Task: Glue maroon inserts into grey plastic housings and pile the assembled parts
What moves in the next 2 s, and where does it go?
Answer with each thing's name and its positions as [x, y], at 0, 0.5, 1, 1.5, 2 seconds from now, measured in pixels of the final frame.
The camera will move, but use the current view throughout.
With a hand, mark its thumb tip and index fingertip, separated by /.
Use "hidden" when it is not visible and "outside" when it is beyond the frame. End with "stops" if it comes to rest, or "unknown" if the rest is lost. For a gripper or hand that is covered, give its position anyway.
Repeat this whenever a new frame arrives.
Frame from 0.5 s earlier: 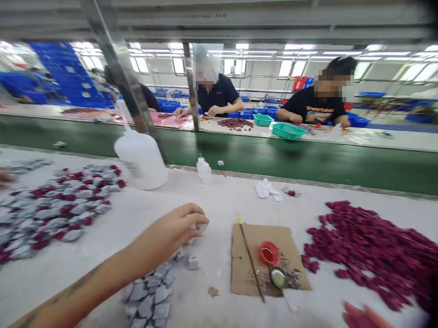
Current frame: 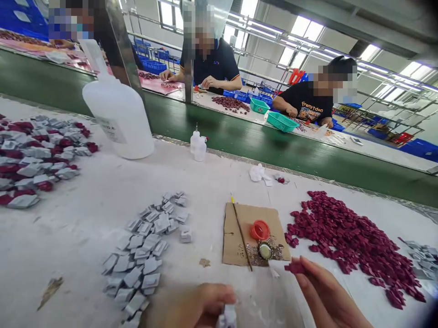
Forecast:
grey plastic housing: [211, 249] [228, 317] [227, 311] [227, 310] [221, 312]
maroon plastic insert: hidden [267, 248] [272, 268] [251, 288] [225, 312]

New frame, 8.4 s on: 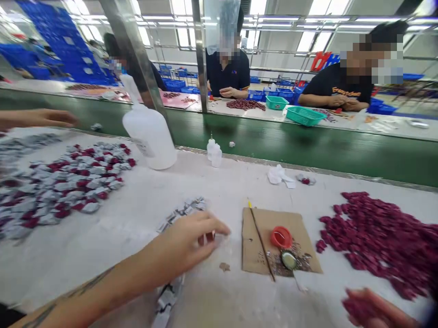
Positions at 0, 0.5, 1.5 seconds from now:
grey plastic housing: [208, 238] outside [249, 323]
maroon plastic insert: hidden [295, 263] [291, 287]
left hand: [212, 242]/[228, 241] outside outside/[254, 314]

